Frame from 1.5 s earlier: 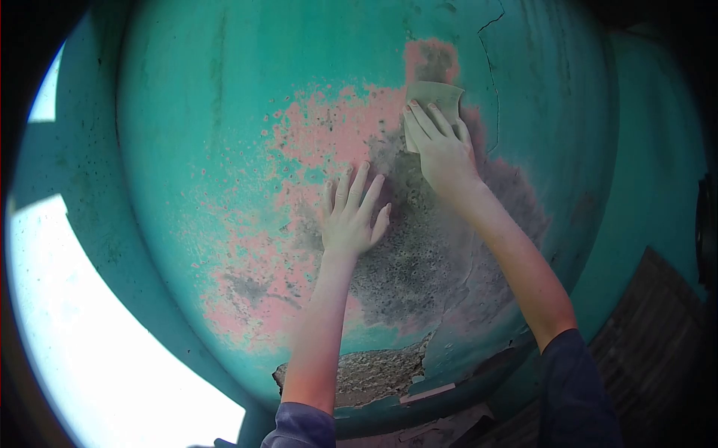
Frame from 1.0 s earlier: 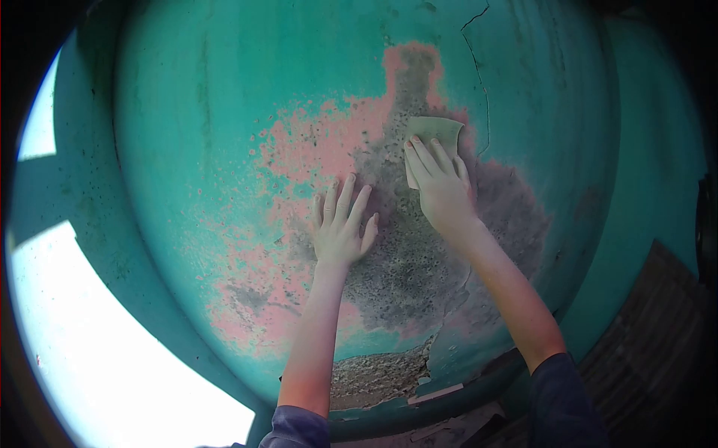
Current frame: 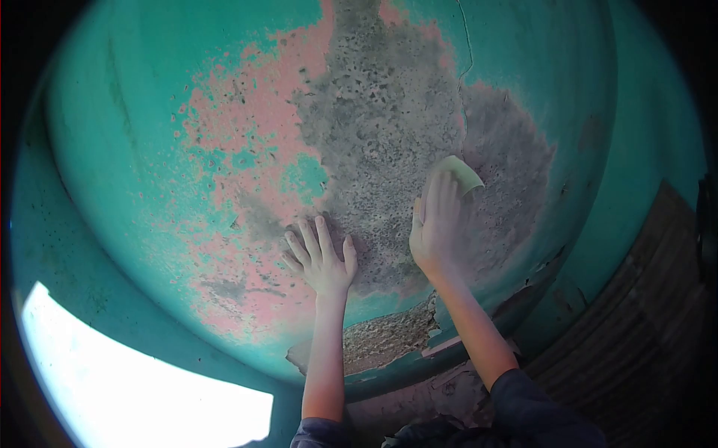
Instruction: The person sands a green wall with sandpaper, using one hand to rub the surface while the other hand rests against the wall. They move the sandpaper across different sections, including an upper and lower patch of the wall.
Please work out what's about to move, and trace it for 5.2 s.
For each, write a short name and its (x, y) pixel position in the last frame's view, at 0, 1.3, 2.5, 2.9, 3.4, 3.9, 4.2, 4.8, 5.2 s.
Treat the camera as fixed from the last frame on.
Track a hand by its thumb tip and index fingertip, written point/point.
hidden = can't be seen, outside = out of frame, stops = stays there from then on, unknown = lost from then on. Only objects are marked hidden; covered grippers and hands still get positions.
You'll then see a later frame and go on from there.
folded sandpaper: (454, 181) (468, 248) (440, 232) (419, 267) (439, 261) (415, 294) (409, 300) (384, 300) (407, 298)
left hand: (347, 239)/(317, 219) (386, 285)/(353, 268) (392, 312)/(374, 289) (383, 324)/(367, 300) (358, 325)/(334, 306) (354, 330)/(331, 310) (347, 345)/(325, 325) (345, 347)/(325, 326) (353, 345)/(334, 324)
right hand: (417, 208)/(436, 175) (446, 269)/(466, 245) (413, 265)/(418, 239) (414, 283)/(413, 260) (409, 283)/(422, 258) (392, 307)/(410, 287) (381, 313)/(401, 294) (372, 318)/(383, 296) (373, 318)/(383, 294)

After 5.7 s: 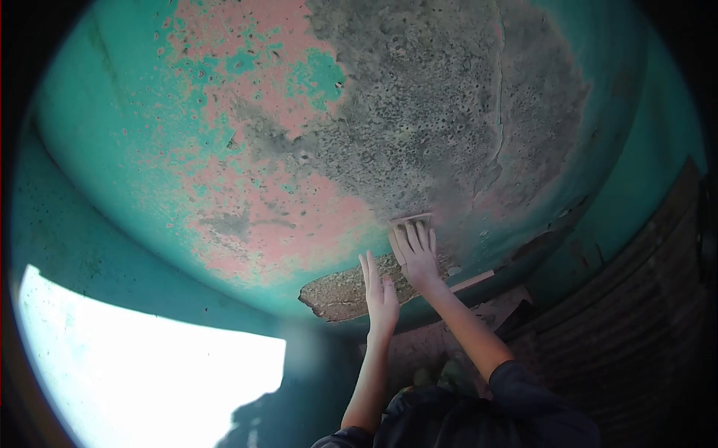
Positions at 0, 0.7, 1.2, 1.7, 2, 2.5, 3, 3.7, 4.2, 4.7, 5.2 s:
folded sandpaper: (413, 224) (380, 234) (377, 235) (355, 251) (344, 256) (352, 252) (398, 238) (344, 247) (364, 249) (405, 247) (346, 268)
left hand: (386, 277)/(369, 252) (423, 257)/(378, 233) (407, 231)/(374, 230) (382, 233)/(354, 245) (368, 238)/(342, 249) (379, 234)/(352, 245) (427, 225)/(396, 228) (373, 230)/(343, 239) (394, 233)/(364, 239) (433, 234)/(404, 237) (366, 252)/(342, 260)
right hand: (402, 252)/(396, 228) (414, 248)/(397, 244) (425, 186)/(401, 180) (423, 187)/(400, 182) (424, 188)/(403, 183) (423, 188)/(403, 184) (424, 188)/(404, 184) stops

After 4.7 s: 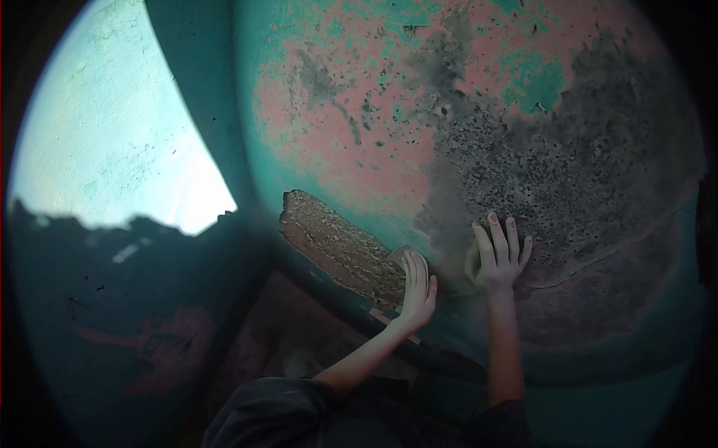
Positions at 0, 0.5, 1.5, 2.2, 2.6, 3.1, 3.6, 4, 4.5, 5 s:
folded sandpaper: (405, 260) (349, 220) (343, 186) (399, 197) (366, 158) (352, 178) (364, 183) (351, 163) (355, 162) (377, 170)
left hand: (433, 277)/(413, 253) (378, 228)/(354, 211) (384, 198)/(353, 177) (431, 229)/(413, 192) (404, 190)/(384, 153) (384, 204)/(365, 172) (391, 213)/(372, 175) (390, 193)/(369, 157) (389, 196)/(371, 157) (414, 201)/(394, 162)
right hand: (482, 244)/(478, 224) (482, 241)/(477, 227) (482, 245)/(478, 229) (463, 217)/(467, 192) (457, 202)/(458, 176) (463, 206)/(463, 178) (466, 207)/(466, 180) (467, 209)/(468, 183) (469, 211)/(470, 185) (516, 223)/(527, 198)

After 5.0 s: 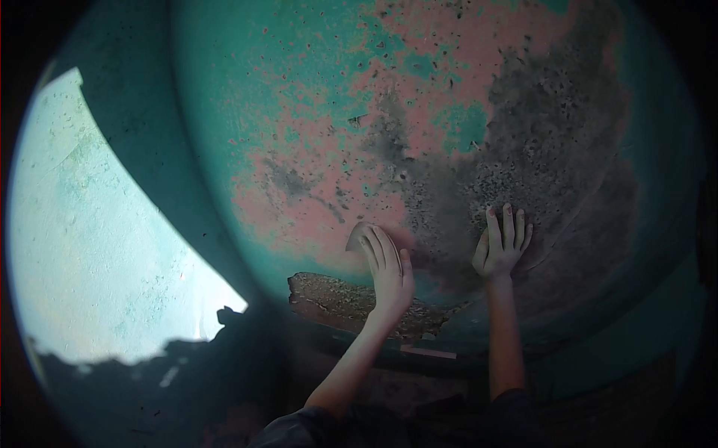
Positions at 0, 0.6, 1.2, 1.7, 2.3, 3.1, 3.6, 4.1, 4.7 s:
folded sandpaper: (366, 239) (385, 266) (402, 279) (387, 273) (330, 255) (406, 261) (430, 281) (425, 282) (443, 292)
left hand: (403, 251)/(376, 227) (418, 271)/(391, 256) (431, 286)/(405, 271) (412, 284)/(390, 266) (364, 253)/(334, 246) (441, 279)/(419, 255) (430, 314)/(438, 272) (409, 280)/(403, 279) (422, 276)/(428, 245)
right hand: (489, 231)/(489, 210) (489, 235)/(488, 214) (489, 237)/(487, 216) (488, 235)/(487, 216) (487, 235)/(487, 216) (480, 246)/(483, 228) (444, 295)/(446, 279) (426, 312)/(442, 297) (407, 302)/(439, 288)

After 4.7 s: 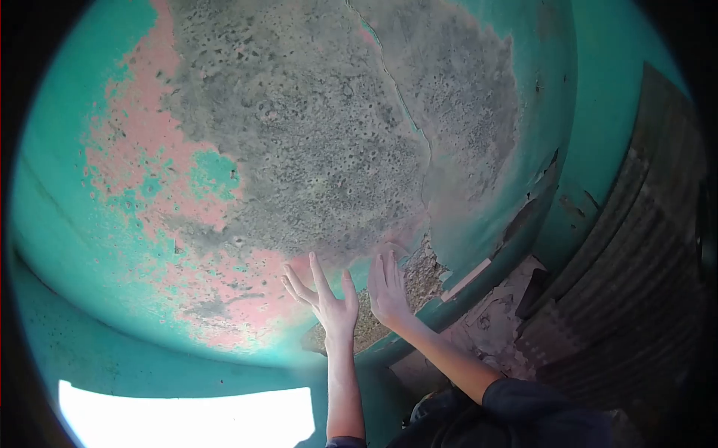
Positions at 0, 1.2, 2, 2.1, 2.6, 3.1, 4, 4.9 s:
folded sandpaper: (390, 254) (394, 253) (439, 215) (443, 209) (464, 191) (482, 160) (486, 126) (467, 138)
left hand: (343, 273)/(313, 255) (350, 268)/(306, 252) (349, 264)/(302, 253) (352, 264)/(303, 253) (444, 191)/(413, 157) (440, 195)/(404, 175) unknown
right hand: (375, 289)/(382, 256) (369, 277)/(388, 249) (417, 239)/(428, 211) (423, 235)/(433, 207) (444, 218)/(455, 190) (454, 184)/(473, 154) (457, 153)/(480, 119) (445, 174)/(454, 136)

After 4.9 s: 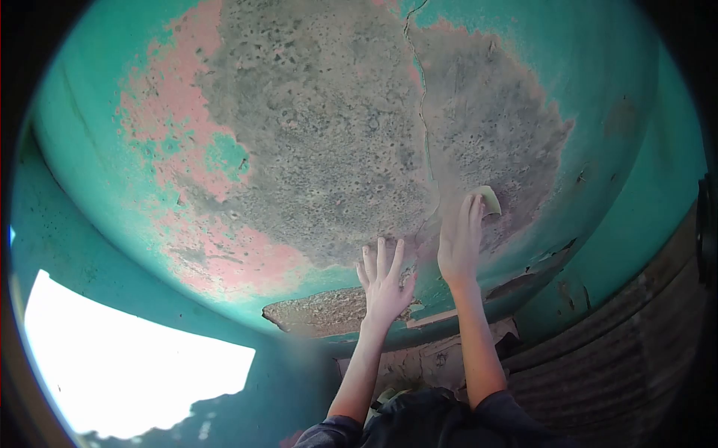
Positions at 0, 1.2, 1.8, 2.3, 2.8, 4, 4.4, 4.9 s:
folded sandpaper: (481, 205) (399, 217) (401, 213) (407, 238) (381, 258) (414, 250) (421, 239) (399, 260)
left hand: (415, 274)/(403, 241) (309, 259)/(274, 233) (317, 260)/(277, 232) (312, 258)/(281, 234) unknown
right hand: (445, 229)/(470, 198) (365, 247)/(382, 215) (359, 231)/(390, 205) (366, 249)/(396, 229) (351, 270)/(374, 249) (375, 262)/(405, 245) (381, 254)/(410, 235) (369, 275)/(392, 256)

